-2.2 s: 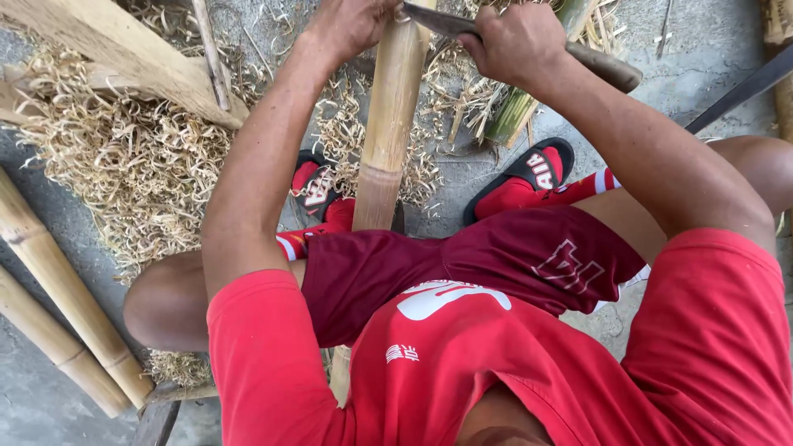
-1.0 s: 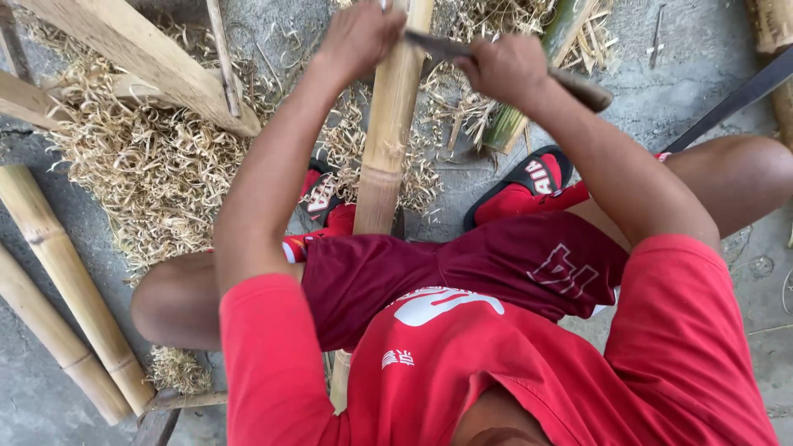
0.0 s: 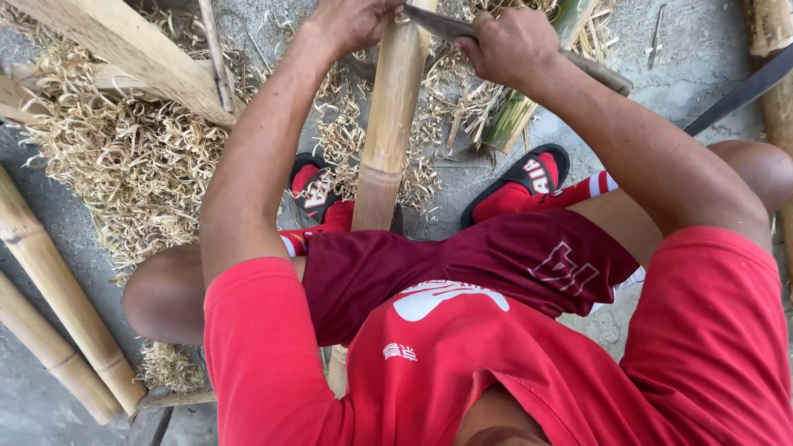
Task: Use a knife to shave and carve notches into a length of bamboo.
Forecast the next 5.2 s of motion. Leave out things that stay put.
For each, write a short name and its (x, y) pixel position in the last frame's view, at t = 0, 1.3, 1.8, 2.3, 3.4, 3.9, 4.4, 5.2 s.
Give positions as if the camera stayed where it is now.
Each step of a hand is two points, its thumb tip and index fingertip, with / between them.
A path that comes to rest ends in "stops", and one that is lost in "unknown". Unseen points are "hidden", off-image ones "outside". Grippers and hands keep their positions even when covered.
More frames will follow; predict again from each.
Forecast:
wooden-handled carving knife: (514, 46) (522, 48) (515, 56) (507, 63) outside (540, 15) (507, 102) outside
right hand: (461, 39)/(487, 34) (468, 42)/(496, 48) unknown

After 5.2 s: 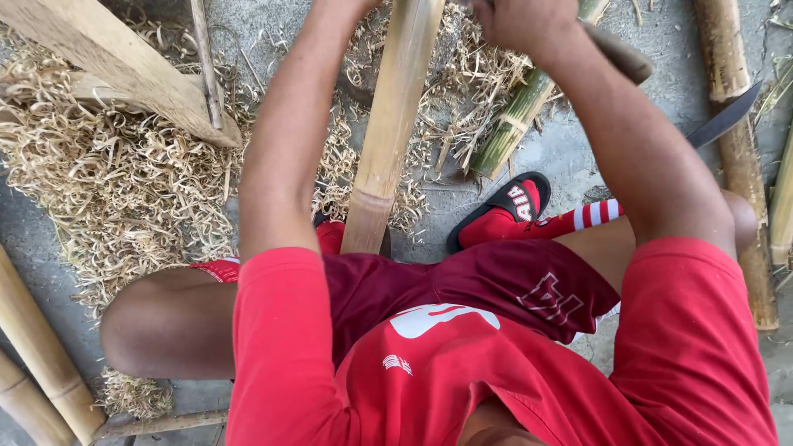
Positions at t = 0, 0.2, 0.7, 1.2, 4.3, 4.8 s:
wooden-handled carving knife: (548, 39) (568, 3) (533, 43) (516, 67) (479, 148) (488, 112)

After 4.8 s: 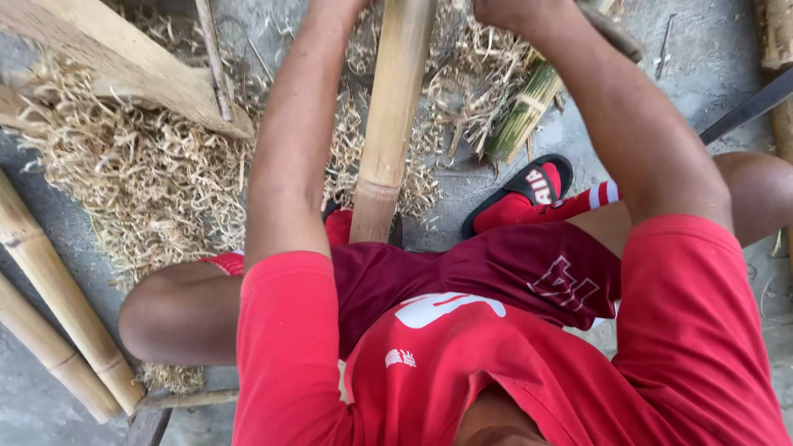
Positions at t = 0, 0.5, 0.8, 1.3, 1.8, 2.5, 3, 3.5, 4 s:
wooden-handled carving knife: (503, 92) (514, 47) (504, 76) (495, 115) (531, 55) hidden hidden (532, 46) (503, 112)
long shaved bamboo pole: (382, 171) (382, 171) (382, 171) (382, 171) (386, 143) (388, 164) stops

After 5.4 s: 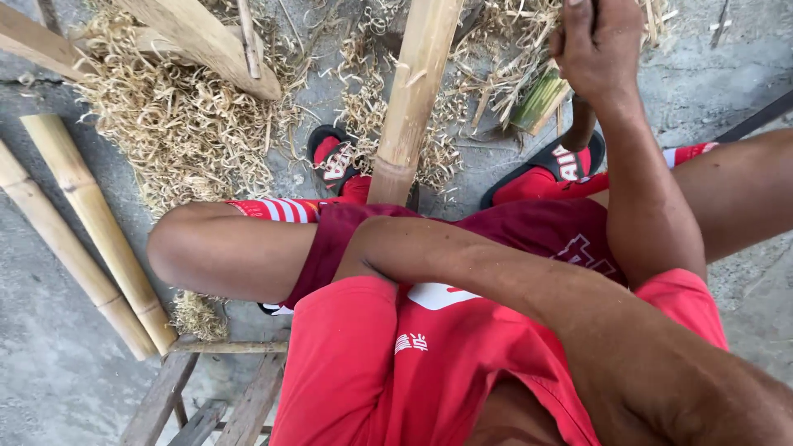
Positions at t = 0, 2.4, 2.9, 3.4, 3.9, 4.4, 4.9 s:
wooden-handled carving knife: (585, 52) outside (514, 40) outside outside (507, 40) (511, 16)
long shaved bamboo pole: (398, 149) (408, 105) stops
left hand: (697, 405)/outside (438, 70)/(378, 12) (436, 68)/(372, 11) (436, 64)/(367, 6) (434, 66)/(370, 7) (437, 72)/(372, 18) (437, 66)/(377, 9)
right hand: outside/(564, 26) outside (452, 24)/(475, 22) unknown

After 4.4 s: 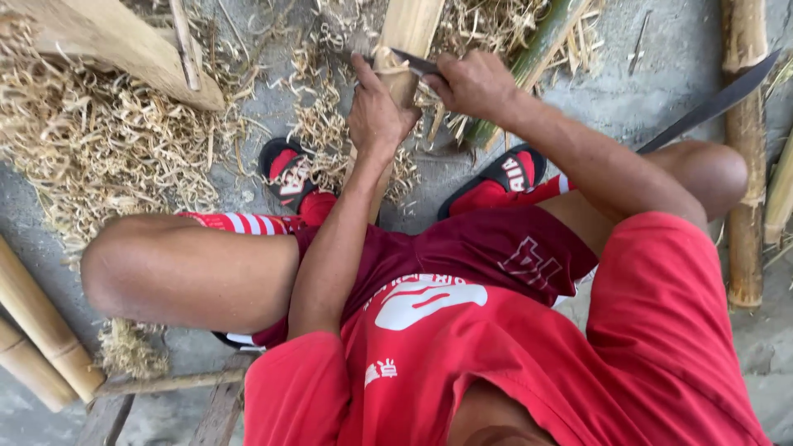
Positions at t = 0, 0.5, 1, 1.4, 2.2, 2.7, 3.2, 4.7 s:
wooden-handled carving knife: (483, 92) (488, 70) (493, 48) (497, 29) (538, 43) (500, 40) (491, 36) (499, 31)
long shaved bamboo pole: (378, 142) (376, 139) (376, 139) (378, 133) (362, 111) (362, 103) (353, 120) (371, 96)
left hand: (414, 114)/(350, 57) (415, 109)/(357, 50) (415, 103)/(356, 44) (419, 103)/(356, 43) (400, 55)/outside (411, 34)/outside (402, 58)/outside outside
right hand: (429, 77)/(451, 75) outside unknown

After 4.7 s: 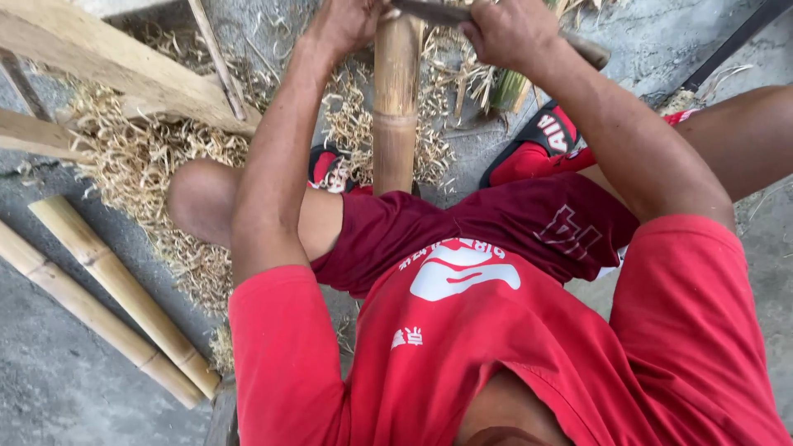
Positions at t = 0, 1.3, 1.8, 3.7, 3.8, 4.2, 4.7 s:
wooden-handled carving knife: (502, 27) (452, 145) (487, 80) hidden hidden outside outside
long shaved bamboo pole: (395, 111) (395, 111) (400, 108) (400, 99) (397, 105) (399, 107) (386, 95)
left hand: (391, 3)/(393, 6) (400, 83)/(399, 80) (424, 72)/(376, 27) (421, 63)/(363, 13) (420, 62)/(363, 13) (420, 62)/(363, 11) outside
right hand: (461, 31)/(478, 28) (424, 124)/(423, 125) (484, 44)/(475, 44) unknown

